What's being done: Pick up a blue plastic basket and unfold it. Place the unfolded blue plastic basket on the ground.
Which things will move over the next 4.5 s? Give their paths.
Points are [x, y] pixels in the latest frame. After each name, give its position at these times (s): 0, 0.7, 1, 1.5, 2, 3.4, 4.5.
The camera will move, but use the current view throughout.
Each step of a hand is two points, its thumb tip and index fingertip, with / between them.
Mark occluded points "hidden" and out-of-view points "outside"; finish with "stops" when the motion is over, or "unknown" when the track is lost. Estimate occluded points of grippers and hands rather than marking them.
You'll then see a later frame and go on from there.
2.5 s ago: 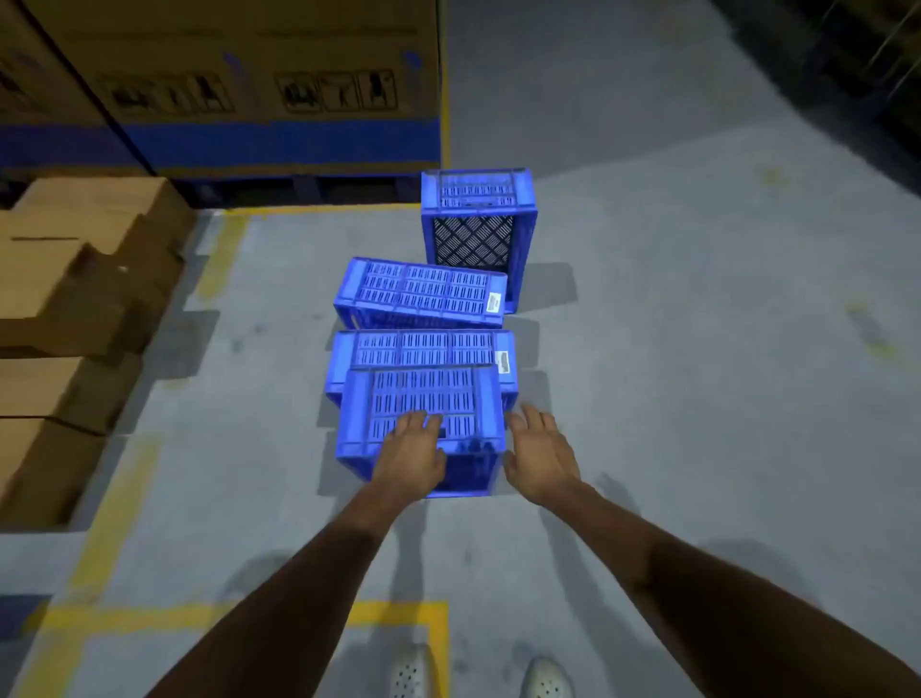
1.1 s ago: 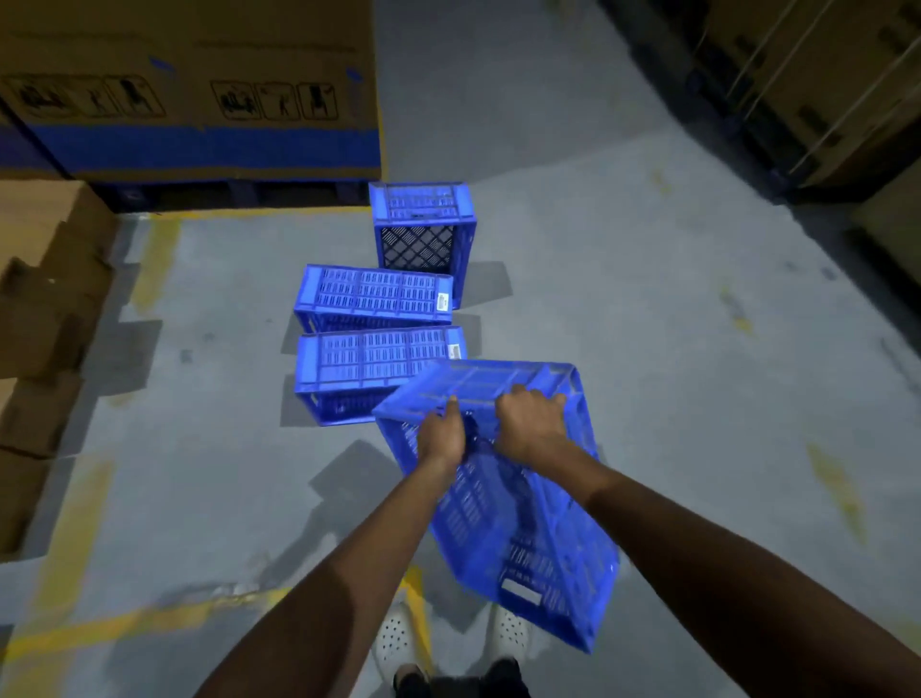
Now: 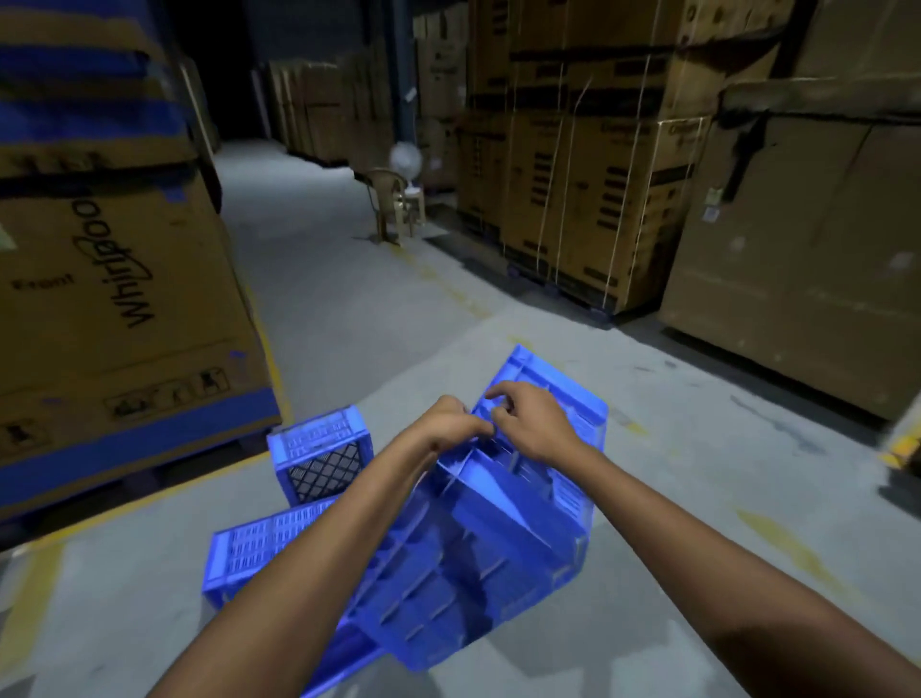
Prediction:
blue plastic basket: [482, 525] [617, 407] [638, 357] [684, 313] [699, 289] [768, 250] [737, 351]
left hand: [487, 434]/[473, 432] [614, 336]/[610, 332] [628, 264]/[627, 283] [643, 285]/[653, 280] [731, 264]/[748, 259] [751, 243]/[754, 240] [716, 352]/[718, 352]
right hand: [498, 411]/[487, 401] [611, 294]/[634, 325] [640, 255]/[655, 288] [738, 227]/[742, 254] [739, 257]/[750, 256] [800, 259]/[805, 257] [758, 367]/[753, 367]

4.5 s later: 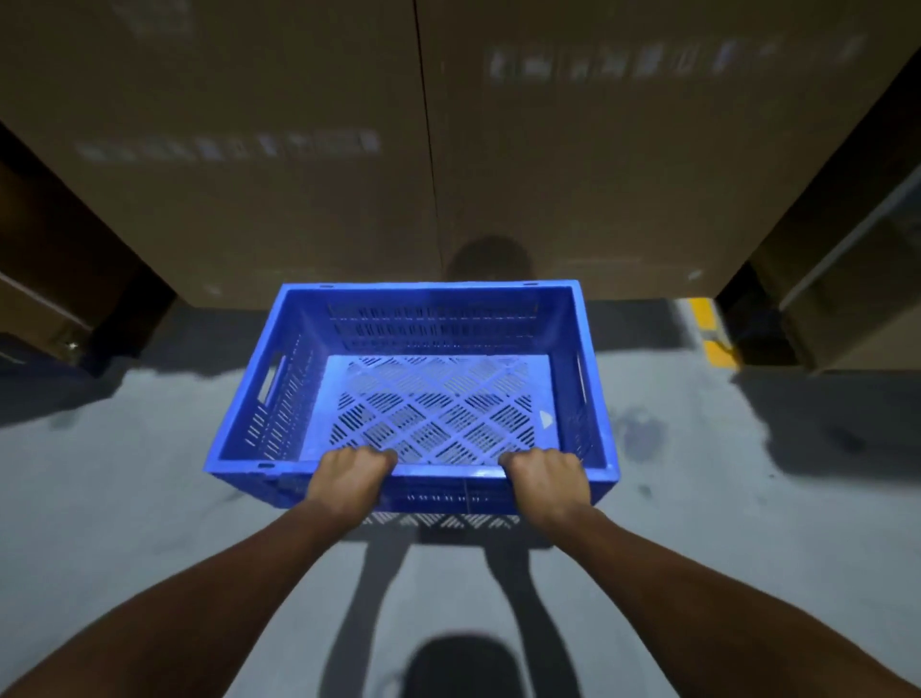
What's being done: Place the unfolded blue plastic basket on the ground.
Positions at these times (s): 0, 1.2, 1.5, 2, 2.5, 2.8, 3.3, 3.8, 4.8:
blue plastic basket: [424, 396] [435, 419] [435, 420] [442, 426] [442, 426] [442, 426] [442, 426] [442, 426] hidden
left hand: [376, 477]/[382, 464] [399, 487]/[407, 486] [414, 502]/[411, 475] [389, 293]/[372, 228] unknown
right hand: [526, 468]/[510, 465] [512, 482]/[506, 483] [497, 502]/[498, 475] [468, 315]/[502, 231] unknown

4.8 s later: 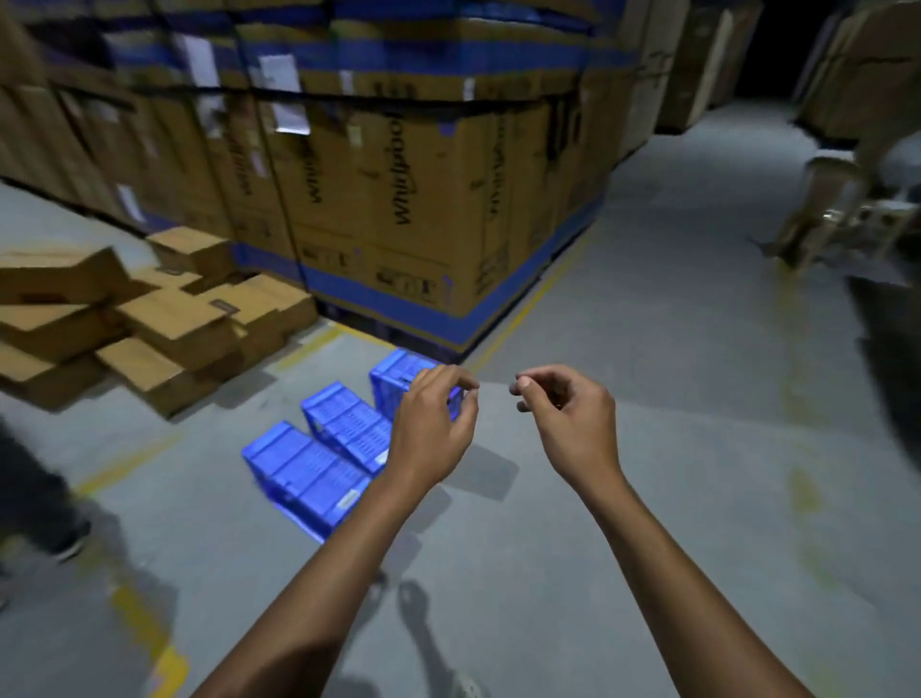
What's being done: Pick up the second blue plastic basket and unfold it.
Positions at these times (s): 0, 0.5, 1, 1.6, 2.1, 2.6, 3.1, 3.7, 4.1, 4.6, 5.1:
blue plastic basket: [307, 482] [307, 482] [307, 482] [307, 482] [307, 482] [307, 482] [309, 477] [271, 522] [191, 498] [237, 408] [307, 428]
left hand: [470, 393]/[473, 391] [353, 327]/[357, 327] [238, 338]/[243, 338] [215, 372]/[221, 369] [242, 397]/[252, 394] [277, 467]/[289, 460] [294, 511]/[313, 491] [283, 449]/[285, 460] [248, 396]/[260, 444] [263, 356]/[257, 364] [343, 242]/[321, 259]
right hand: [521, 379]/[515, 384] [396, 314]/[391, 319] [291, 326]/[286, 332] [270, 380]/[278, 372] [286, 431]/[308, 416] [303, 497]/[321, 479] [324, 523]/[332, 501] [284, 452]/[301, 455] [243, 432]/[233, 439] [253, 404]/[250, 410] [380, 442]/[340, 493]

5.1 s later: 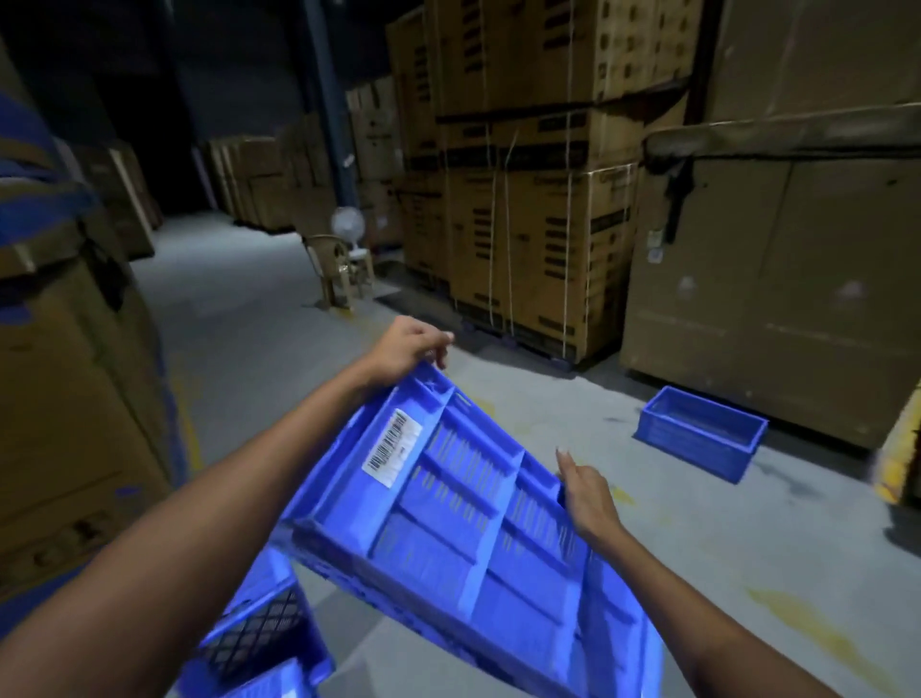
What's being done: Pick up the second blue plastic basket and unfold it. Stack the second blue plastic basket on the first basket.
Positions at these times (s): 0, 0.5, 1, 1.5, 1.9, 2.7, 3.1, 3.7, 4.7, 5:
blue plastic basket: [475, 540] [583, 464] [576, 389] [610, 339] [640, 305] [669, 277] [686, 291] [657, 344] [642, 368] [651, 371]
left hand: [456, 340]/[446, 366] [570, 429]/[538, 406] [581, 364]/[572, 357] [614, 318]/[612, 311] [630, 308]/[634, 304] [653, 286]/[653, 285] [666, 304]/[669, 306] [641, 353]/[644, 356] [628, 378]/[632, 381] [638, 381]/[643, 383]
right hand: [555, 445]/[568, 501] [573, 361]/[588, 384] [580, 345]/[608, 349] [646, 342]/[652, 337] [671, 309]/[674, 304] [689, 294]/[686, 294] [703, 309]/[700, 312] [672, 361]/[668, 363] [656, 385]/[654, 386] [666, 390]/[665, 390]

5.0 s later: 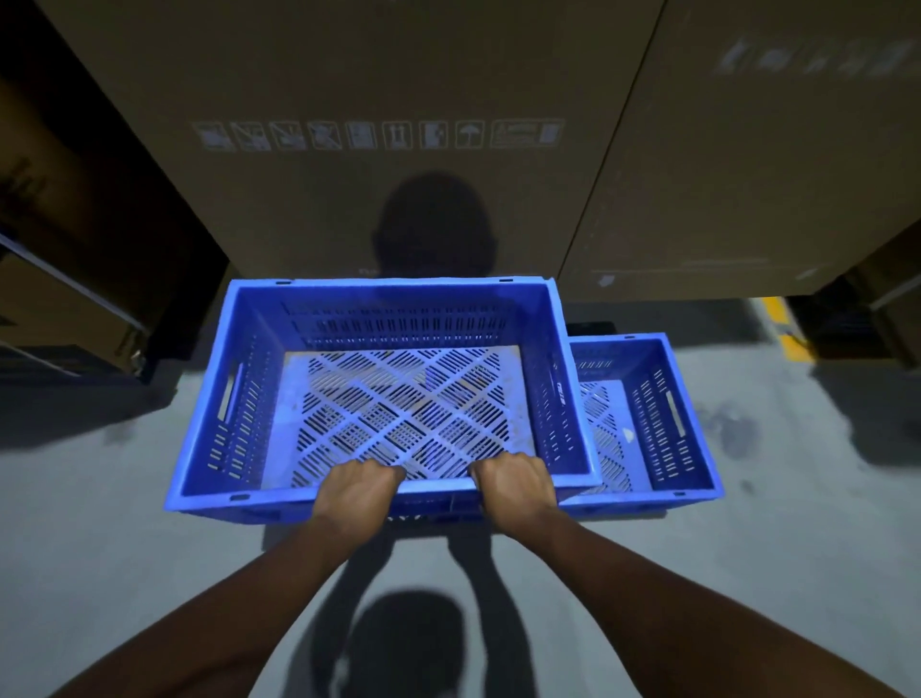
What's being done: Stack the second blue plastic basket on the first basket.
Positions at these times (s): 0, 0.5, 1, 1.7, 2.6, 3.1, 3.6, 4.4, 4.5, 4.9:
blue plastic basket: [391, 396] [478, 393] [547, 391] [572, 392] stops
left hand: [376, 486]/[393, 473] [476, 479]/[485, 470] [561, 473]/[568, 462] [590, 477]/[595, 461] [700, 493]/[668, 393] unknown
right hand: [492, 486]/[484, 477] [589, 477]/[579, 471] [670, 474]/[657, 465] [695, 474]/[682, 465] [751, 519]/[750, 422] unknown

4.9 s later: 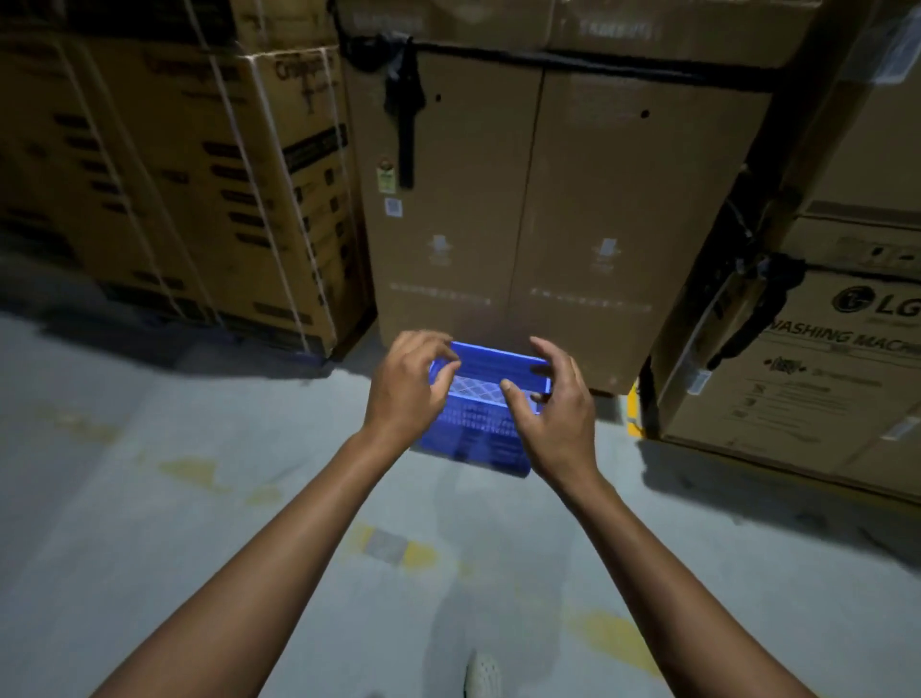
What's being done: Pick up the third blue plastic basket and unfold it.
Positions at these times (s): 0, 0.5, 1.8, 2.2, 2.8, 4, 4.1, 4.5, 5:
left hand: [452, 366]/[452, 359] [344, 686]/outside unknown
right hand: [506, 381]/[528, 343] [426, 692]/[432, 663] unknown

